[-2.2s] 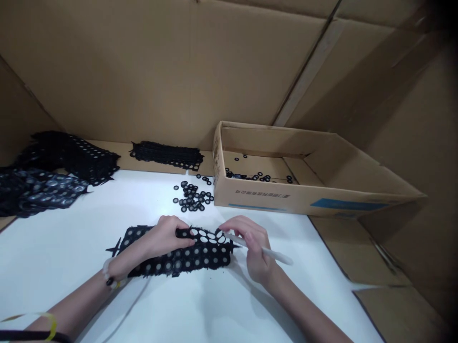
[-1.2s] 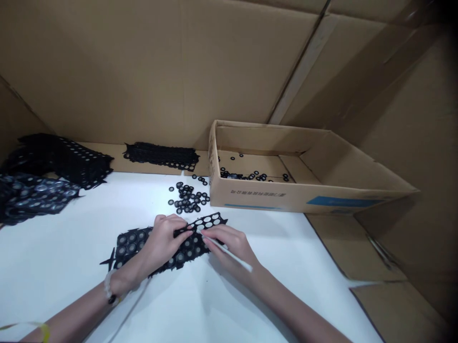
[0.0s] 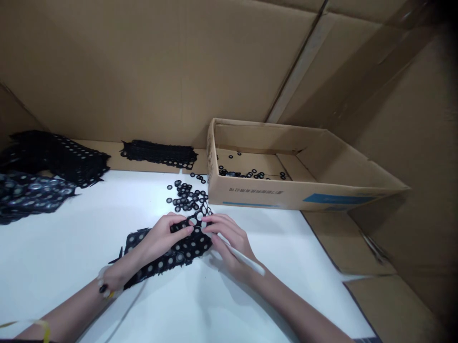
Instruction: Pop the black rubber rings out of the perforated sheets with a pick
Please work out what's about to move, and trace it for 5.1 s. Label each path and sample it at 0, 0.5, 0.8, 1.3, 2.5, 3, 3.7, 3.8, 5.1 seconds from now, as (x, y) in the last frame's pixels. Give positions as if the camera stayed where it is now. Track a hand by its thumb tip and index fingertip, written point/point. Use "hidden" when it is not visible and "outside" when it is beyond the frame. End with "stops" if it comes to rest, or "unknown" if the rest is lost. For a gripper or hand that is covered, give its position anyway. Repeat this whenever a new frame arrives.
black perforated rubber sheet: (172, 252) (173, 251) (172, 251) (174, 250) (168, 267) (174, 267) stops
white pick tool: (236, 252) (210, 252) (211, 249) (209, 256) (227, 221) (222, 231) (218, 229) stops
left hand: (194, 225)/(195, 229) (196, 231)/(188, 244) (197, 231)/(191, 244) (197, 234)/(189, 247) (184, 235)/(186, 235) (186, 226)/(190, 228) (197, 207)/(199, 209) (194, 201)/(197, 201) (208, 180)/(206, 176)
right hand: (215, 234)/(205, 237) (198, 240)/(202, 237) (201, 237)/(204, 237) (200, 238)/(202, 244) (220, 224)/(215, 213) (225, 230)/(212, 224) (221, 229)/(210, 225) (221, 229)/(210, 225) (219, 232)/(208, 226)

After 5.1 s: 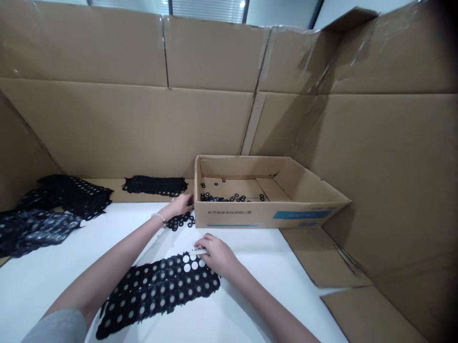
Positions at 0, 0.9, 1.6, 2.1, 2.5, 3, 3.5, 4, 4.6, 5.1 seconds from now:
black perforated rubber sheet: (159, 289) (159, 289) (159, 289) (163, 287) (168, 275) (168, 269) (167, 273) (168, 272) (169, 270) (171, 269)
white pick tool: (200, 252) (198, 254) (198, 255) (199, 254) (224, 237) (225, 247) (212, 258) (214, 258) (216, 267) (211, 270)
pile of black rubber rings: (180, 218) (175, 220) (171, 218) stops
left hand: (196, 206)/(195, 203) (186, 219)/(186, 215) (158, 204)/(159, 202) (179, 259)/(181, 250) (179, 254)/(180, 257) (182, 251)/(187, 252) (182, 252)/(182, 259) (183, 251)/(183, 258) (184, 250)/(184, 256) (185, 250)/(185, 253)
right hand: (203, 253)/(195, 248) (204, 256)/(193, 249) (204, 256)/(194, 250) (203, 254)/(200, 252) (216, 228)/(208, 231) (204, 244)/(200, 245) (197, 255)/(190, 253) stops

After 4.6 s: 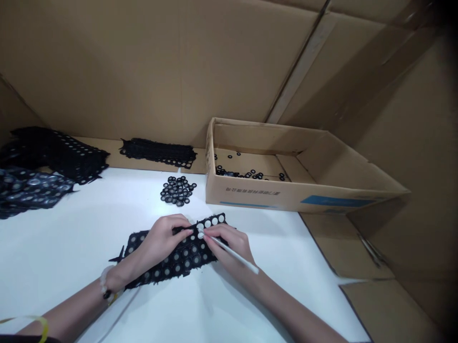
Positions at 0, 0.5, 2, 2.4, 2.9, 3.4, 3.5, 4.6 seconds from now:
white pick tool: (233, 253) (229, 257) (207, 261) (227, 249) (210, 213) (228, 232) (225, 236) (234, 241)
left hand: (194, 229)/(193, 235) (195, 229)/(194, 232) (196, 235)/(196, 247) (193, 222)/(194, 228) (190, 229)/(195, 225) (191, 243)/(186, 244) (192, 244)/(187, 245) (194, 232)/(190, 238)
right hand: (207, 236)/(204, 237) (207, 236)/(203, 237) (200, 242)/(200, 246) (216, 233)/(216, 235) (204, 210)/(198, 196) (236, 209)/(213, 226) (232, 211)/(212, 229) (212, 237)/(207, 237)

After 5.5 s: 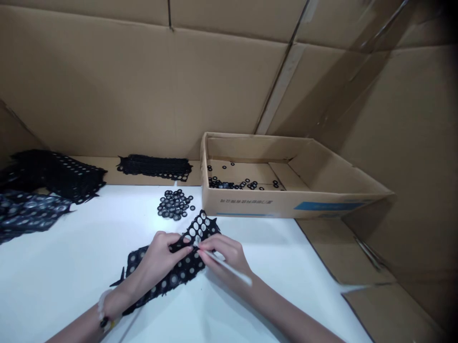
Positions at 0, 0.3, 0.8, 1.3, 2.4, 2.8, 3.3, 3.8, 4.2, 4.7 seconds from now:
black perforated rubber sheet: (174, 265) (173, 265) (176, 268) (174, 272) (164, 272) (172, 277) (180, 276) (175, 264) (178, 263) (180, 262)
white pick tool: (228, 266) (226, 268) (259, 287) (211, 268) (180, 208) (209, 247) (247, 233) (227, 248) (225, 254) (225, 252)
left hand: (192, 245)/(187, 252) (193, 242)/(188, 248) (192, 239)/(185, 252) (194, 244)/(184, 262) (177, 247)/(166, 251) (178, 256)/(169, 261) (181, 255)/(178, 258) (186, 241)/(187, 248) (188, 242)/(189, 247) (191, 242)/(192, 246)
right hand: (202, 252)/(199, 252) (203, 247)/(200, 251) (221, 246)/(208, 249) (198, 254)/(202, 252) (183, 212)/(178, 203) (210, 245)/(203, 246) (229, 218)/(215, 229) (208, 244)/(202, 241) (203, 247)/(199, 245) (201, 244)/(194, 245)

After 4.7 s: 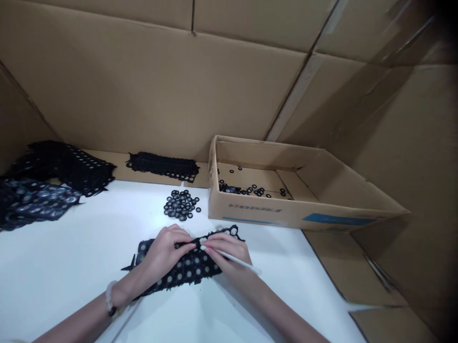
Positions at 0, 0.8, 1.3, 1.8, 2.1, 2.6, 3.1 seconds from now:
white pick tool: (233, 258) (229, 271) (233, 279) (211, 273) (210, 299) (192, 216) (218, 244)
left hand: (198, 244)/(198, 248) (198, 245)/(199, 245) (196, 241)/(198, 246) (198, 247)/(200, 255) (193, 241)/(196, 246) (188, 242)/(193, 241) (188, 249)/(189, 246)
right hand: (209, 247)/(202, 247) (208, 247)/(201, 245) (221, 248)/(209, 244) (202, 252)/(203, 255) (204, 264)/(201, 275) (198, 216)/(193, 201) (215, 234)/(203, 228)

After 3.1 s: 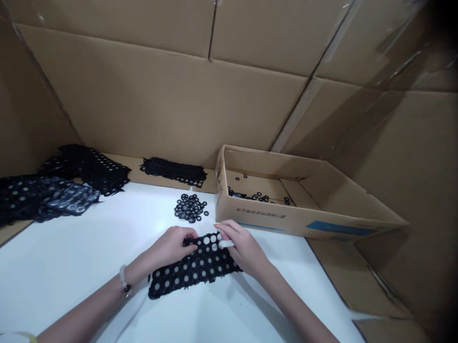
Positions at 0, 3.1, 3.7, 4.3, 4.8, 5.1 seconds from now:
black perforated rubber sheet: (194, 264) (204, 245) (199, 262) (197, 272) (191, 287) (180, 298)
white pick tool: (227, 244) hidden (254, 273) (225, 261) (218, 232) (199, 221)
left hand: (199, 247)/(199, 246) (212, 244)/(204, 244) (209, 237)/(202, 245) (213, 247)/(199, 257) (188, 271)/(191, 279) (186, 284)/(189, 289)

